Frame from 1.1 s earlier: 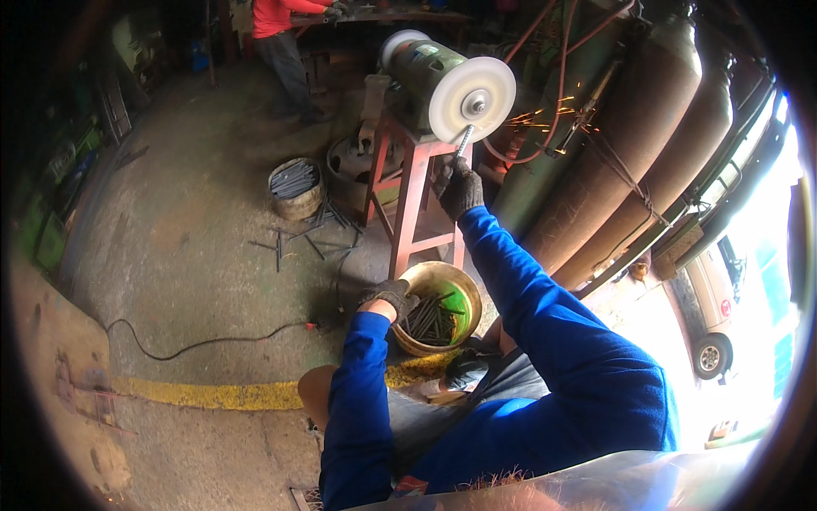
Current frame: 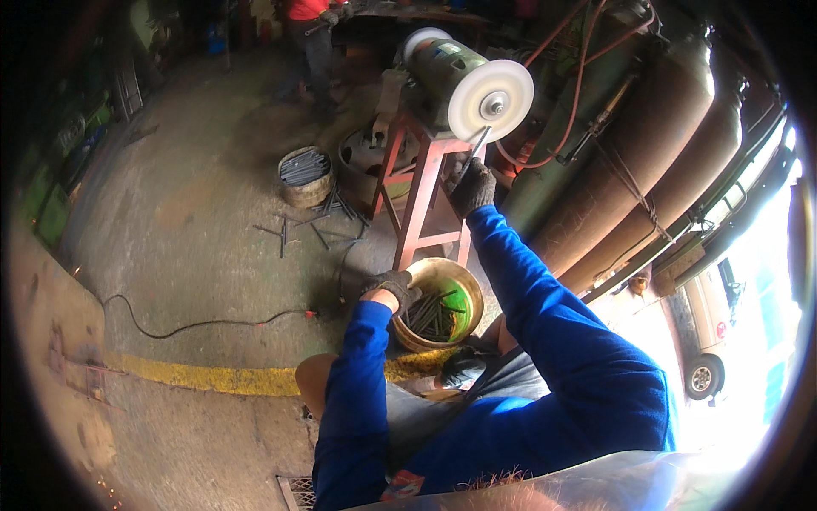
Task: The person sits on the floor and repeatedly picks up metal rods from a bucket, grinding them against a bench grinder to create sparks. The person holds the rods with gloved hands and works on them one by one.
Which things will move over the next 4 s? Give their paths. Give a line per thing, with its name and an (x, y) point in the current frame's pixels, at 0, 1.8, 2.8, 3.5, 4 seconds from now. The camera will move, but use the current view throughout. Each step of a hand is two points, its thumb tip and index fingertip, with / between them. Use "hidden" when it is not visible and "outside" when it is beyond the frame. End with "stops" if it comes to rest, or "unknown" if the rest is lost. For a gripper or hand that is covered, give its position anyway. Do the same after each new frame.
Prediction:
short metal rod: (474, 152) (488, 150) (488, 150) (499, 149) (489, 153)
right hand: (460, 166)/(462, 165) (476, 156)/(473, 163) (468, 167)/(469, 165) (487, 158)/(486, 163) (474, 165)/(470, 169)

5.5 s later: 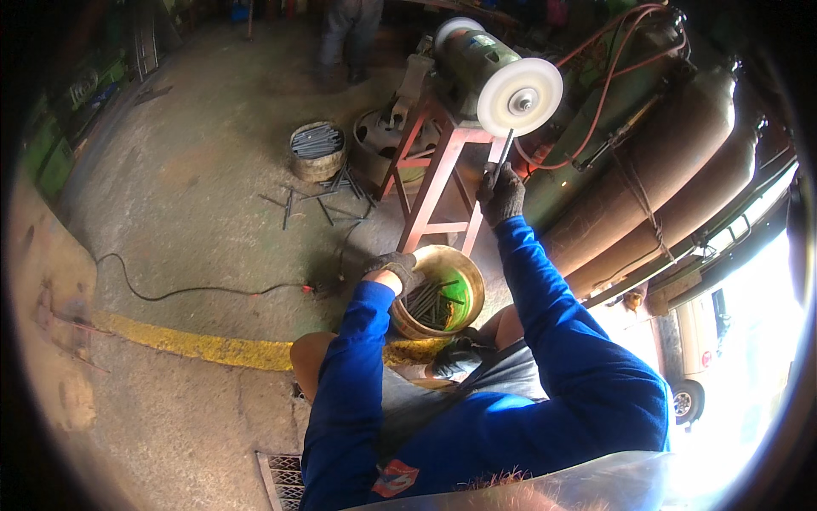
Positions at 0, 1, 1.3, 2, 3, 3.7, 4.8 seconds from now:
left hand: (419, 278)/(412, 263) (423, 279)/(413, 267) (436, 270)/(424, 261) unknown
right hand: (489, 171)/(484, 169) (488, 165)/(486, 158) (510, 157)/(505, 154) (487, 186)/(490, 178) (499, 165)/(488, 167) (486, 158)/(482, 158) (490, 157)/(487, 162)

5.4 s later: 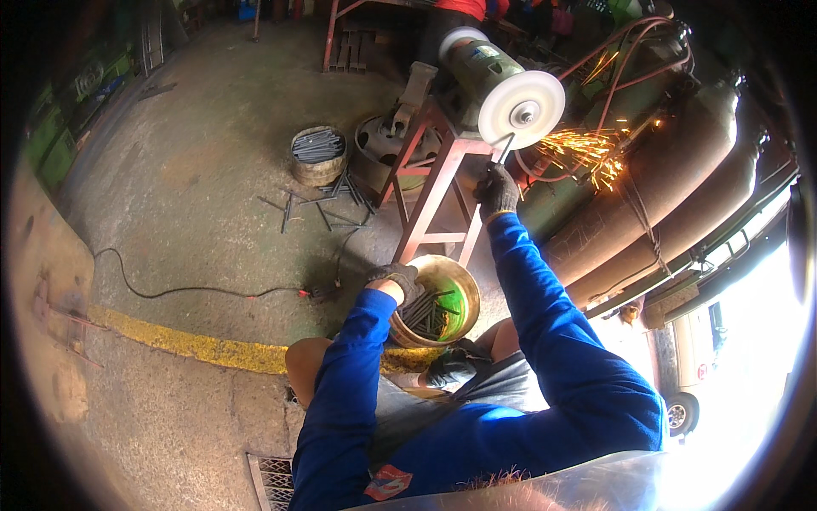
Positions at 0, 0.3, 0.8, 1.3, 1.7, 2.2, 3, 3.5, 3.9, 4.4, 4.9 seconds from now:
short metal rod: (503, 156) (508, 162) (509, 167) (494, 158) (509, 160) (505, 157) (501, 156) (506, 155) (511, 156) (510, 158) (526, 154)
right hand: (487, 169)/(486, 170) (488, 179)/(493, 170) (503, 179)/(496, 175) (482, 174)/(481, 171) (501, 173)/(498, 172) (483, 174)/(483, 170) (489, 173)/(483, 174) (491, 172)/(487, 170) (506, 173)/(505, 170) (515, 180)/(521, 172) (536, 172)/(536, 166)

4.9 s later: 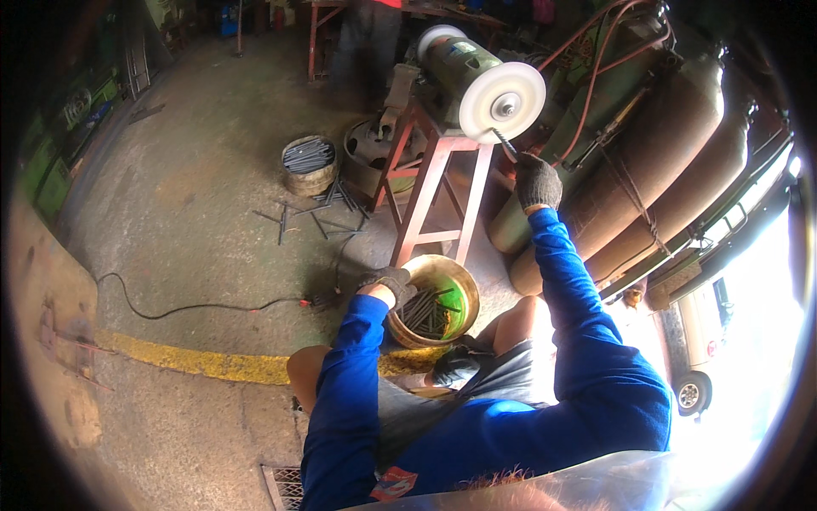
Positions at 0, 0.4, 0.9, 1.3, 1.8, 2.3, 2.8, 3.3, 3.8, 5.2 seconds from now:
short metal rod: (508, 147) (510, 144) (508, 142) (509, 143) (508, 143) (509, 143) (508, 143) (506, 143) (506, 142) (510, 172)
right hand: (520, 164)/(520, 158) (523, 159)/(522, 158) (519, 157)/(520, 158) (519, 157)/(520, 159) (519, 158)/(520, 159) (517, 156)/(519, 157) (517, 163)/(518, 158) (516, 160)/(516, 157) (515, 162)/(516, 159) (501, 211)/(501, 204)

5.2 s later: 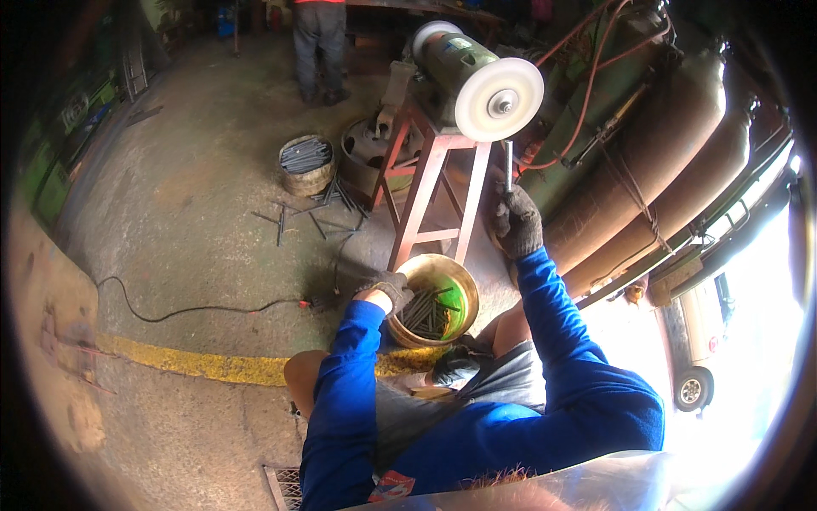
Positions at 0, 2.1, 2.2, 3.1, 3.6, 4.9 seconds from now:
short metal rod: (508, 171) (500, 139) (500, 139) (456, 286) (461, 252) (487, 151)
left hand: (412, 295)/(402, 285) (412, 295)/(403, 284) (413, 295)/(404, 284) (405, 309)/(397, 300) (397, 306)/(393, 299) (408, 295)/(400, 286)
right hand: (500, 211)/(500, 203) (513, 152)/(515, 154) (514, 153)/(517, 154) (440, 301)/(433, 294) (457, 271)/(448, 272) (471, 168)/(469, 160)

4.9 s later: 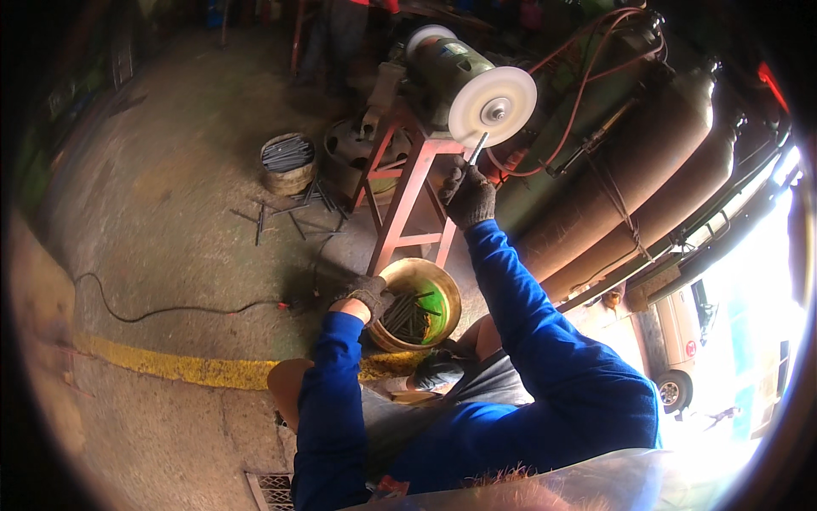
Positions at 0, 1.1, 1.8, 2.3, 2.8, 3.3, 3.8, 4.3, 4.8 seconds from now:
short metal rod: (474, 156) (471, 151) (472, 155) (473, 151) (469, 154) (452, 205) (455, 217) (477, 178) (460, 163)
right hand: (456, 173)/(455, 164) (461, 165)/(454, 161) (450, 172)/(454, 166) (454, 167)/(453, 165) (459, 168)/(454, 171) (446, 218)/(447, 197) (445, 227)/(441, 227) (471, 189)/(462, 193) (467, 162)/(455, 156)

